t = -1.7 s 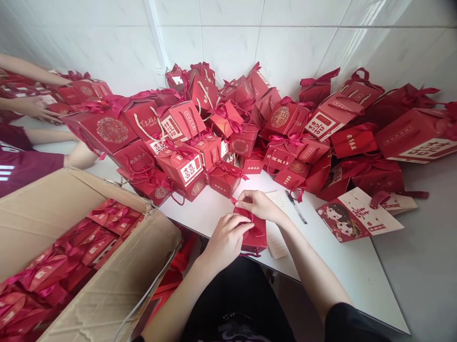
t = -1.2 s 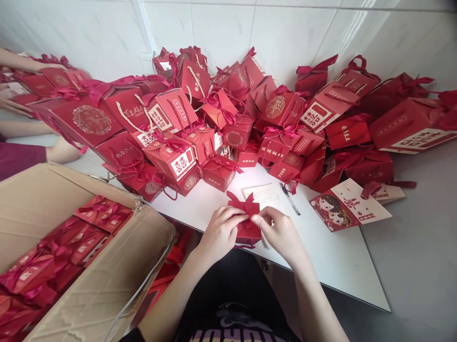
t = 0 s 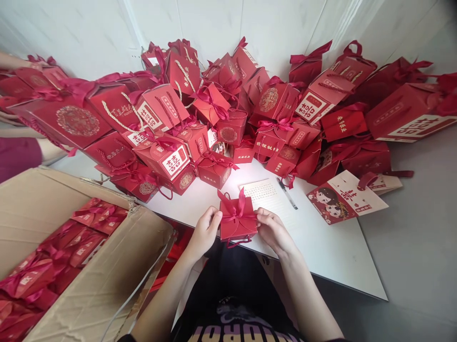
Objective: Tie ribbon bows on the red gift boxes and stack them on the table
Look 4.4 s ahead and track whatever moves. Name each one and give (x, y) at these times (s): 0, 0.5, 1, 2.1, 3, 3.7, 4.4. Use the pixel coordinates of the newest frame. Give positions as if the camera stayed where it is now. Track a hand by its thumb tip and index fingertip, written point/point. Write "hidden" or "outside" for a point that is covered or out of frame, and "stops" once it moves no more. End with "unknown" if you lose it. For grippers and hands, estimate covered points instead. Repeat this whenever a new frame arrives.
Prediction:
left hand: (220, 211)/(218, 222) (237, 215)/(236, 213) (238, 215)/(236, 217) (239, 215)/(236, 219) (238, 214)/(237, 213) (227, 215)/(218, 227) (223, 212)/(216, 226)
right hand: (255, 215)/(261, 222) (249, 191)/(246, 200) (237, 192)/(241, 197) (224, 194)/(226, 197) (239, 182)/(242, 187) (249, 213)/(257, 226) (248, 215)/(257, 227)

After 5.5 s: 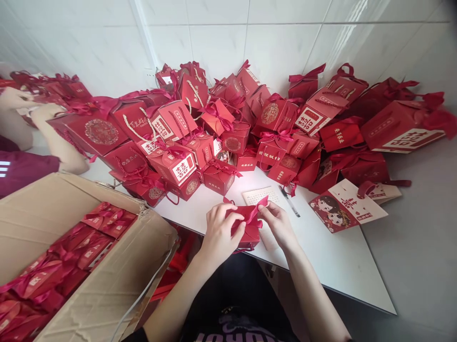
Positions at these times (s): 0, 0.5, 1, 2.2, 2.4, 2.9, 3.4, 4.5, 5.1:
small red gift box with ribbon bow: (247, 227) (239, 227) (233, 223) (237, 224) (236, 221) (237, 224) (234, 225) (235, 220) (238, 222)
left hand: (240, 221)/(242, 220) (235, 217)/(236, 219) (225, 221)/(222, 218) (231, 213)/(233, 215) (230, 213)/(232, 215) (232, 215)/(234, 214) (224, 209)/(217, 223) (223, 211)/(221, 220) (224, 209)/(222, 219)
right hand: (258, 204)/(259, 212) (249, 200)/(253, 207) (253, 220)/(254, 228) (228, 248)/(229, 259) (220, 245)/(219, 258) (258, 233)/(262, 248) (243, 206)/(253, 216) (229, 249)/(228, 225) (225, 262)/(219, 263)

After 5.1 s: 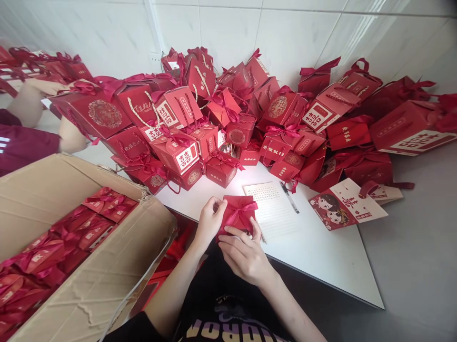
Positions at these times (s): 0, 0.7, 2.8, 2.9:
small red gift box with ribbon bow: (239, 214) (241, 211) (279, 222) (278, 220)
left hand: (225, 200)/(222, 210) (229, 206)/(229, 207) outside unknown
right hand: (224, 250)/(218, 251) (239, 231)/(261, 189) (270, 242)/(342, 196) (272, 239)/(346, 197)

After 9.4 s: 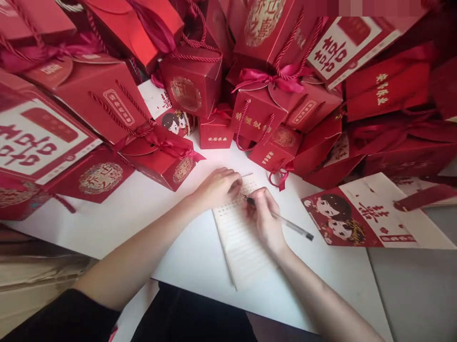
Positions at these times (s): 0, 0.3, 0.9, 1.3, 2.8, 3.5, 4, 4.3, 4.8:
small red gift box with gold lettering: (161, 157) (161, 157) (161, 157) (161, 157) (170, 231) (170, 240) (169, 241) (166, 243) (181, 243)
black and clear pen: (280, 219) (271, 206) (269, 205) (271, 207) (273, 244) stops
left hand: (236, 186)/(239, 189) (238, 186)/(239, 189) (240, 186)/(240, 189) (238, 185)/(240, 189) (114, 246)/(121, 205) (97, 242)/(112, 248) (125, 260)/(141, 246) (114, 258)/(131, 247) outside/(36, 274)
right hand: (255, 190)/(252, 201) (235, 200)/(248, 214) (238, 202)/(250, 213) (239, 202)/(252, 213) (180, 252)/(196, 249) (201, 257)/(212, 254) (205, 259)/(214, 252) (205, 255)/(211, 248) (233, 231)/(232, 232)

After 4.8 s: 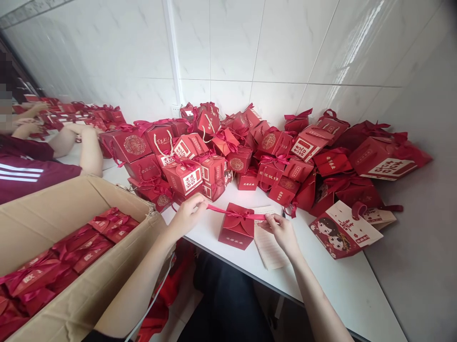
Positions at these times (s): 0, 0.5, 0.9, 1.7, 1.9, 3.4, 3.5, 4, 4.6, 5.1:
small red gift box with gold lettering: (237, 227) (212, 230) (213, 231) (218, 235) (219, 234) (226, 236) (226, 235) (225, 233) stops
left hand: (207, 201)/(208, 210) (178, 170)/(179, 184) (209, 161)/(220, 159) (216, 225)/(213, 223) (215, 220)/(215, 221) (219, 218)/(223, 215) (218, 218)/(223, 214) (217, 222)/(219, 218) (200, 207)/(205, 200) (212, 212)/(207, 223)
right hand: (264, 213)/(263, 223) (290, 186)/(288, 203) (258, 155)/(229, 159) (220, 220)/(218, 224) (221, 216)/(219, 220) (231, 225)/(230, 222) (231, 224)/(230, 221) (227, 211)/(229, 223) (249, 201)/(248, 213) (268, 188)/(260, 192)

